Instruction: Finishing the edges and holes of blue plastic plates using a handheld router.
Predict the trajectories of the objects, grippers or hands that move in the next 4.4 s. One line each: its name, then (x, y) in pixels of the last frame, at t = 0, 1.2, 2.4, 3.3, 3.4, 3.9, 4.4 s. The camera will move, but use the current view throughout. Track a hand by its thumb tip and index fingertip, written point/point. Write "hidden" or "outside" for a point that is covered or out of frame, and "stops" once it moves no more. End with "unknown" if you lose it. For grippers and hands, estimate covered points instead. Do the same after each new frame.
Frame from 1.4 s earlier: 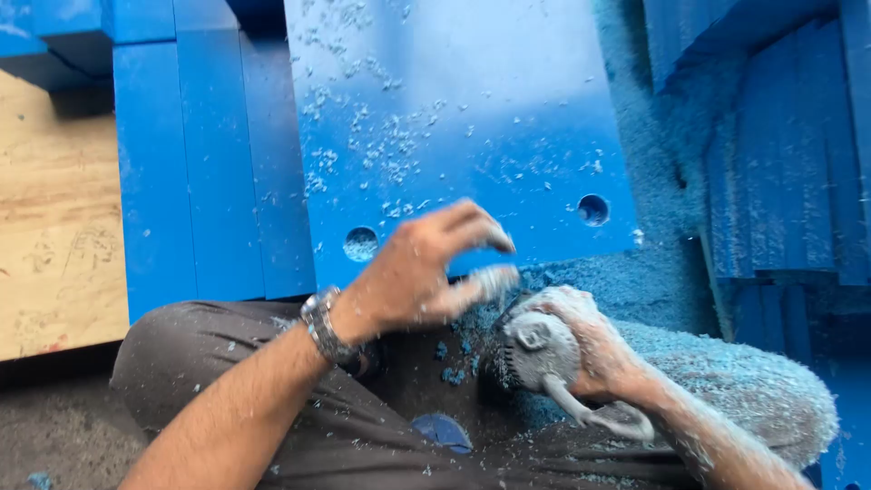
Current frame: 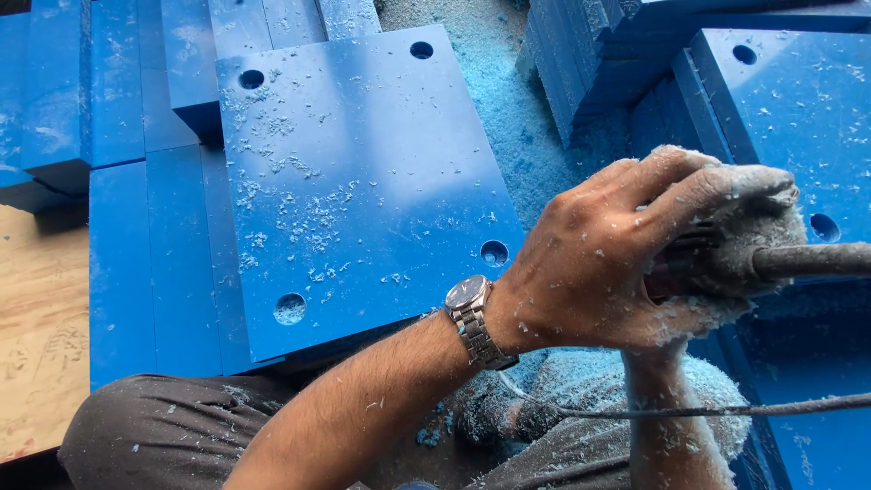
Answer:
corded handheld router: (721, 245) (605, 273) (577, 283) (569, 276) (569, 276) (570, 277) (568, 270)
blue plastic plate with four corner holes: (365, 184) (350, 181) (342, 187) (342, 185) (347, 186) (342, 189) (339, 189)
left hand: (723, 319)/(740, 196) (490, 307)/(468, 273) (506, 338)/(485, 270) (493, 333)/(476, 262) (469, 331)/(461, 276) (462, 321)/(468, 283) (466, 322)/(466, 284)
right hand: (592, 297)/(651, 249) (557, 289)/(592, 259) (528, 294)/(562, 263) (523, 289)/(567, 258) (524, 287)/(570, 253) (522, 288)/(576, 256) (520, 280)/(576, 250)

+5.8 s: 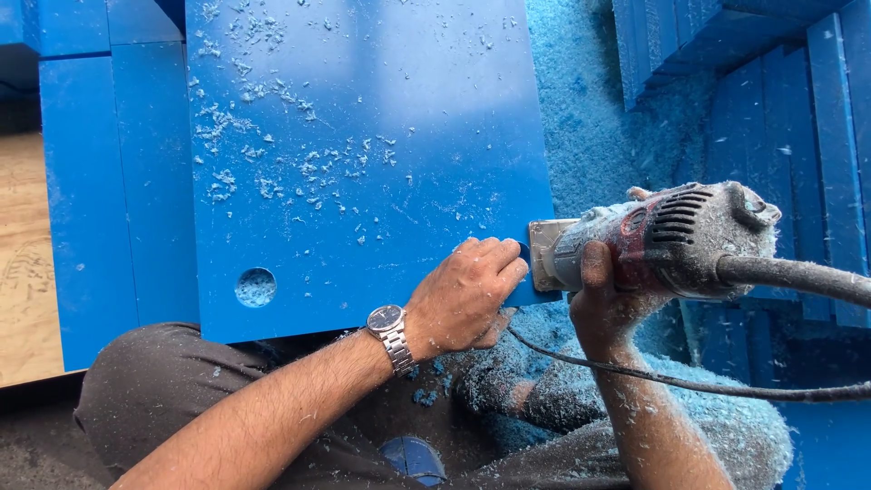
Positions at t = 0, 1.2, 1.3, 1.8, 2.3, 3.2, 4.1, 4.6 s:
corded handheld router: (653, 244) (643, 201) (644, 196) (640, 181) (638, 164) (633, 136) (625, 108) (620, 96)
right hand: (587, 246)/(677, 228) (582, 210)/(642, 185) (581, 205)/(640, 181) (578, 190)/(638, 168) (575, 176)/(617, 159) (573, 151)/(617, 128) (563, 128)/(606, 103) (560, 114)/(605, 92)

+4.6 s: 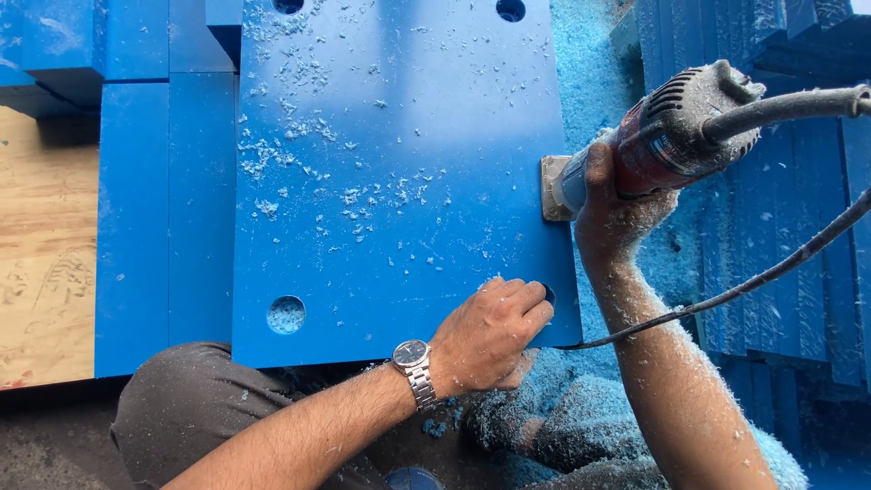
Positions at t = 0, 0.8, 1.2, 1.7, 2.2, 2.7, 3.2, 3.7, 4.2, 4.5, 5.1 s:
corded handheld router: (653, 143) (647, 123) (646, 110) (642, 97) (640, 81) (639, 70) (636, 61) (636, 52) (631, 42) (637, 43) (655, 171)
blue plastic plate with four corner holes: (401, 154) (399, 158) (402, 158) (401, 159) (401, 160) (402, 162) (403, 164) (404, 166) (405, 171) (407, 178) (415, 264)
left hand: (522, 353)/(531, 327) (521, 342)/(531, 328) (523, 347)/(535, 327) (525, 355)/(535, 329) (525, 358)/(535, 332) (521, 357)/(532, 337) (522, 359)/(535, 337) (523, 359)/(537, 343) (532, 358)/(542, 344) (539, 371)/(540, 358) (547, 333)/(517, 321)
right hand: (593, 156)/(638, 137) (587, 136)/(631, 119) (585, 126)/(630, 107) (584, 114)/(641, 91) (581, 101)/(635, 80) (578, 91)/(635, 69) (577, 81)/(636, 59) (578, 68)/(633, 45) (578, 55)/(631, 35) (579, 68)/(629, 38) (594, 182)/(643, 158)

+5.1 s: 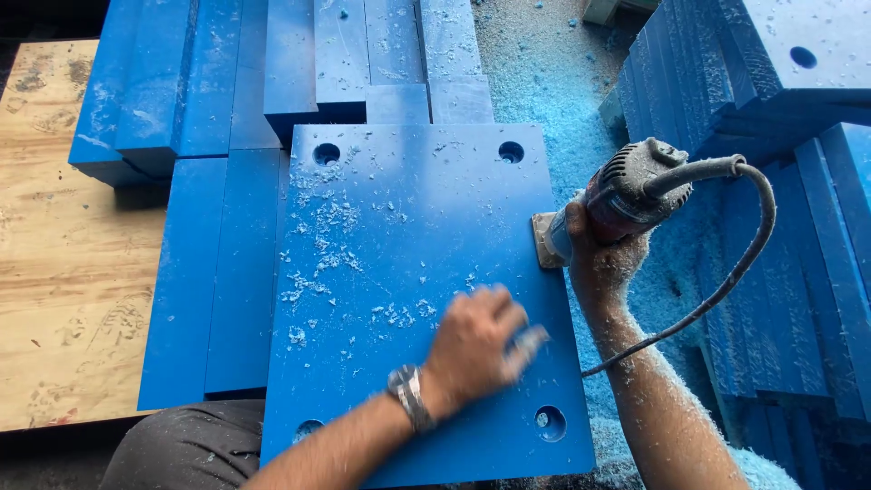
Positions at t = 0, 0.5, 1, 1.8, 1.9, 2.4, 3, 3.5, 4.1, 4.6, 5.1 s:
corded handheld router: (618, 201) (616, 178) (613, 174) (610, 155) (609, 154) (605, 143) (599, 128) (597, 117) (592, 106) (593, 96) (589, 87)
left hand: (539, 341)/(513, 332) (475, 143)/(459, 113) (477, 144)/(464, 121) stops
right hand: (569, 212)/(609, 192) (563, 193)/(601, 175) (562, 186)/(599, 168) (559, 169)/(600, 152) (558, 167)/(602, 149) (555, 156)/(599, 138) (551, 141)/(596, 124) (548, 133)/(592, 114) (546, 120)/(590, 103) (550, 111)/(591, 96) (547, 101)/(589, 88)

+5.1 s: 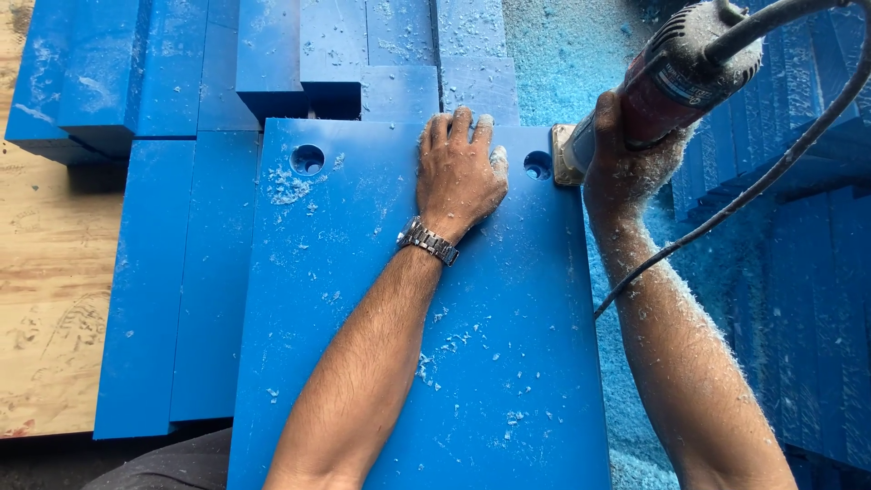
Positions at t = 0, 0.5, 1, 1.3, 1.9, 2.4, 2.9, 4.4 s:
corded handheld router: (660, 91) (658, 76) (655, 65) (655, 61) (659, 44) outside outside outside
blue plastic plate with four corner holes: (421, 318) (421, 318) (422, 318) (423, 320) (423, 323) (402, 329) (397, 353) (380, 294)
left hand: (499, 152)/(485, 119) (499, 153)/(484, 118) (499, 154)/(484, 118) (501, 154)/(485, 118) (503, 156)/(488, 120) (591, 235)/(550, 180) (591, 442)/(621, 375) outside/(584, 446)
right hand: (601, 106)/(657, 91) (597, 96)/(651, 78) (599, 86)/(657, 63) (600, 79)/(652, 60) (600, 65)/(659, 37) outside outside outside/(674, 484)

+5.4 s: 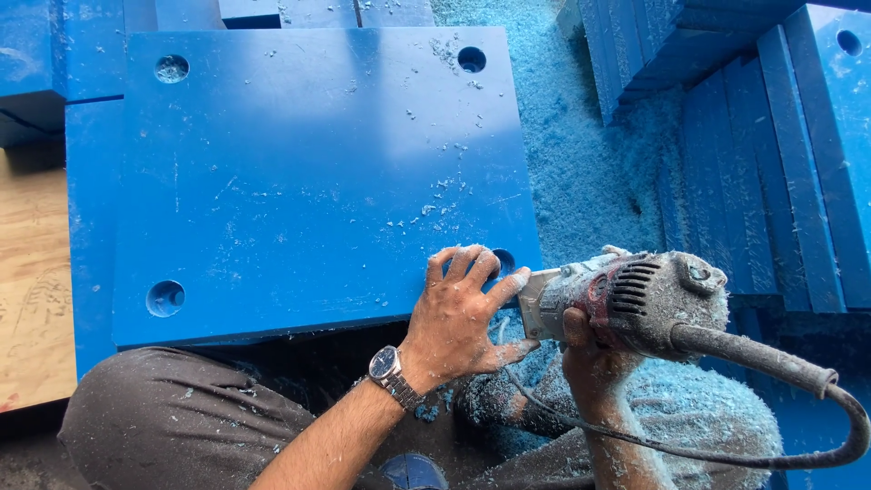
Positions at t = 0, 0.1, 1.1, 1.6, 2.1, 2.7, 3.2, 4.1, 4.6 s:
corded handheld router: (623, 302) (621, 302) (618, 283) (614, 267) (613, 250) (611, 230) (611, 216) (600, 192) (600, 181)
left hand: (533, 351)/(520, 274) (521, 348)/(508, 272) (491, 314)/(498, 283) (494, 318)/(499, 284) (495, 315)/(499, 286) (497, 316)/(501, 285) (499, 319)/(503, 282) (512, 319)/(494, 283) (511, 323)/(499, 284)
right hand: (570, 315)/(603, 294) (567, 314)/(599, 297) (563, 293)/(615, 270) (560, 275)/(615, 248) (562, 259)/(602, 238) (560, 242)/(608, 219) (558, 228)/(600, 205) (550, 207)/(592, 183) (548, 197)/(588, 175)

